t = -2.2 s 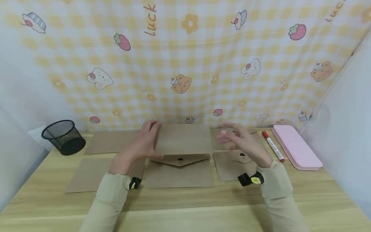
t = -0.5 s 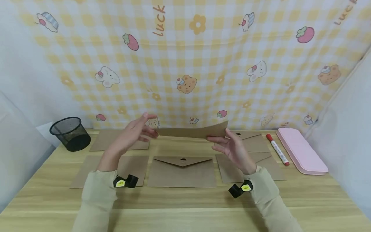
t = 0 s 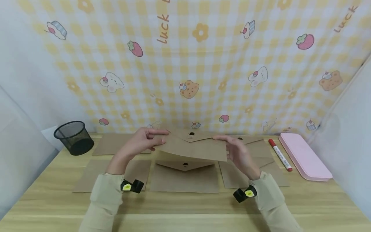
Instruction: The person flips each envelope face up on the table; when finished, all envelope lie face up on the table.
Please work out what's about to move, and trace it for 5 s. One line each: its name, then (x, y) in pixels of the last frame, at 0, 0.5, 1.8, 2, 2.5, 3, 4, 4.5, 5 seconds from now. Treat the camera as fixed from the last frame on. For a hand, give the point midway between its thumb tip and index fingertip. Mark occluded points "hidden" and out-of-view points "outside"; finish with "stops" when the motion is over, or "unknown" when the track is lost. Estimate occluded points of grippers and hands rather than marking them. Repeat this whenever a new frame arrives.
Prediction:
brown paper envelope: (192, 146) (186, 143) (183, 146) stops
brown paper envelope: (110, 175) (110, 175) (110, 175) (110, 175) (110, 175) (110, 175) (110, 175) (114, 172) (128, 170)
left hand: (165, 138) (162, 143) (161, 151) (162, 150) (160, 146) unknown
right hand: (218, 142) (205, 147) (200, 152) (201, 153) (200, 154) (163, 158) (129, 182) (132, 175) (148, 169)

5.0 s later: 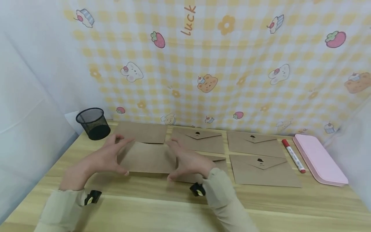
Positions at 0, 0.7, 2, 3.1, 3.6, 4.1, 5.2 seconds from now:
brown paper envelope: (146, 158) (159, 153) (169, 139) (157, 153) (140, 158) (128, 162) (131, 162)
left hand: (128, 157) (138, 151) (125, 132) (125, 152) (109, 159) (93, 165) (111, 142)
right hand: (163, 159) (191, 154) (209, 143) (184, 154) (160, 162) (151, 167) (163, 139)

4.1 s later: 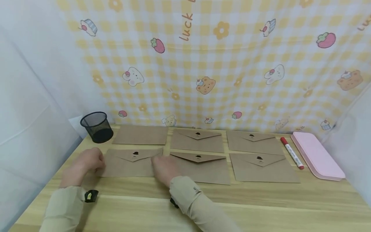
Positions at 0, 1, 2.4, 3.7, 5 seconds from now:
brown paper envelope: (141, 135) (141, 135) (142, 135) (180, 143) (199, 151)
left hand: (97, 167) (115, 144) (131, 135) (156, 133) (171, 137)
right hand: (153, 167) (165, 140) (159, 137) (207, 137) (238, 156)

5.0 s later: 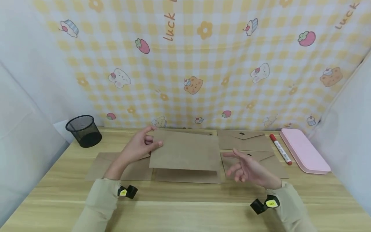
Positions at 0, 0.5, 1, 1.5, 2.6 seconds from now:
brown paper envelope: (185, 151) (187, 157) (199, 142) (191, 149) (136, 133)
left hand: (159, 138) (162, 141) (145, 126) (160, 143) (112, 130)
right hand: (227, 154) (220, 156) (238, 148) (220, 151) (151, 134)

